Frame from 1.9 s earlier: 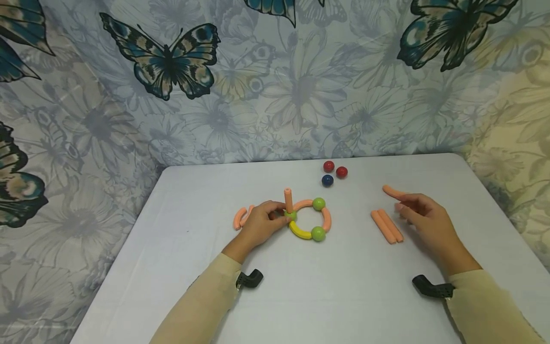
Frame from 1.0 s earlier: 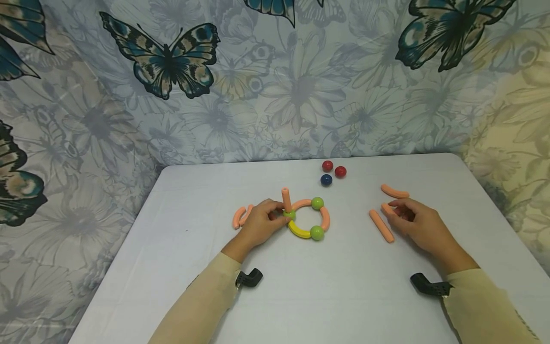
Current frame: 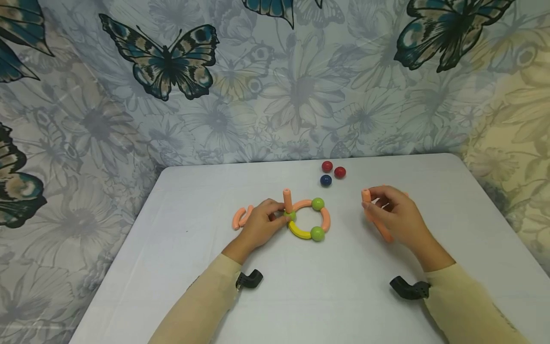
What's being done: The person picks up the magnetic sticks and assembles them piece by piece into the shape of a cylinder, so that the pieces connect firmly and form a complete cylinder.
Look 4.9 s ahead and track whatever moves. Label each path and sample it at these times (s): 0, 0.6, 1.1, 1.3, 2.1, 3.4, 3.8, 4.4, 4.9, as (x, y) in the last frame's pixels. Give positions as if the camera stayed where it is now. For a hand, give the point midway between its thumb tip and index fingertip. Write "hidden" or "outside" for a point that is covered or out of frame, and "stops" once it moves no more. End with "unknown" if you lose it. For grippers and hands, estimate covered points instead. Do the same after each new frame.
straight peach magnetic stick: (368, 204) (324, 186) (318, 190) stops
right hand: (374, 199) (333, 183) (326, 185) (326, 186) (326, 188) (327, 189) (329, 187) (372, 190) (386, 207)

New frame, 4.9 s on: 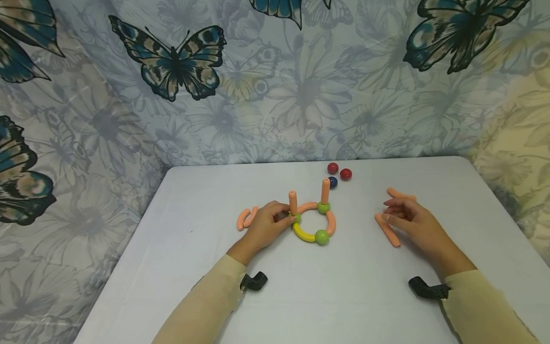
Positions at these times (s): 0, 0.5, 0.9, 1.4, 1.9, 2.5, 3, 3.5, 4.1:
straight peach magnetic stick: (388, 230) (384, 222) (381, 216) (348, 219) (325, 217) (323, 223) stops
right hand: (393, 210) (387, 220) (384, 213) (357, 214) (332, 215) (329, 224) (329, 224) (329, 224) (339, 216)

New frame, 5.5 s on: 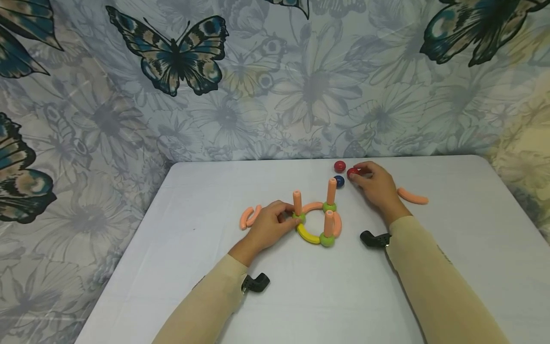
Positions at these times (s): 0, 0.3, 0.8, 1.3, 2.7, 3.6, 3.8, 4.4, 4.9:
red magnetic ball: (352, 174) (356, 176) (360, 176) (349, 165) (306, 188) (298, 189) stops
right hand: (362, 170) (365, 173) (367, 173) (355, 162) (313, 188) (303, 188) (304, 188) (306, 186) (324, 171)

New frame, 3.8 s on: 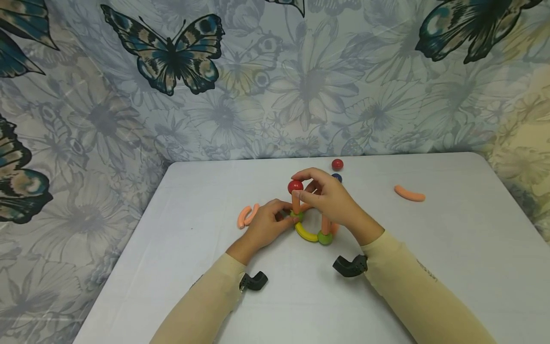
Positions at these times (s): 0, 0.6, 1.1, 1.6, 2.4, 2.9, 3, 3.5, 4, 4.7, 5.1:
blue magnetic ball: (337, 178) (337, 178) (337, 178) (337, 178) (337, 179) (339, 179) (339, 179) (343, 166) (335, 166) (332, 174) (334, 174)
right hand: (301, 186) (303, 184) (321, 169) (347, 152) (343, 175) (345, 179) (344, 178) (349, 163) (341, 164) (337, 173) (338, 171)

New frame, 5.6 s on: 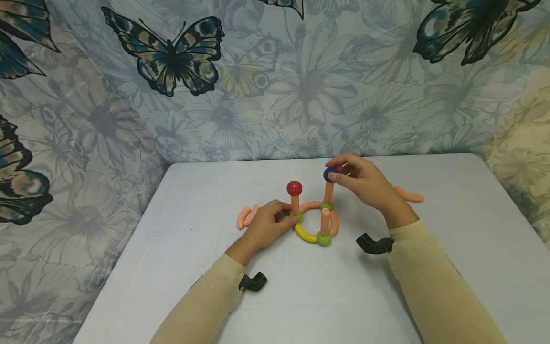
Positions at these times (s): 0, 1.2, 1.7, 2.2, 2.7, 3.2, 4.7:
red magnetic ball: (336, 165) (336, 165) (336, 165) (336, 165) (336, 165) (336, 165) (352, 194)
right hand: (336, 172) (337, 170) (340, 166) (354, 154) (351, 166) (346, 165) (358, 191)

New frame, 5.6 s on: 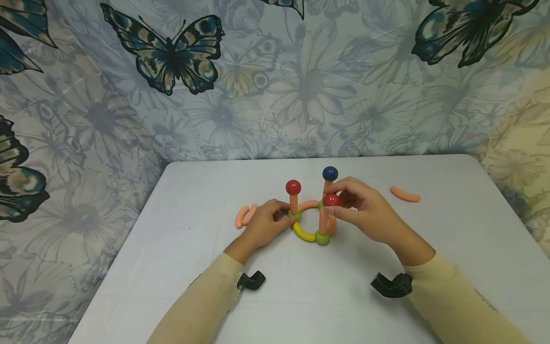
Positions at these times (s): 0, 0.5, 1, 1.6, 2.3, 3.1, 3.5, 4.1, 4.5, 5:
left hand: (303, 214) (302, 215) (302, 214) (302, 214) (302, 215) (302, 213) (291, 200) (241, 177) (241, 187) (253, 206)
right hand: (336, 203) (333, 211) (332, 209) (334, 208) (332, 210) (332, 211) (332, 222) (329, 234) (329, 237) (330, 239)

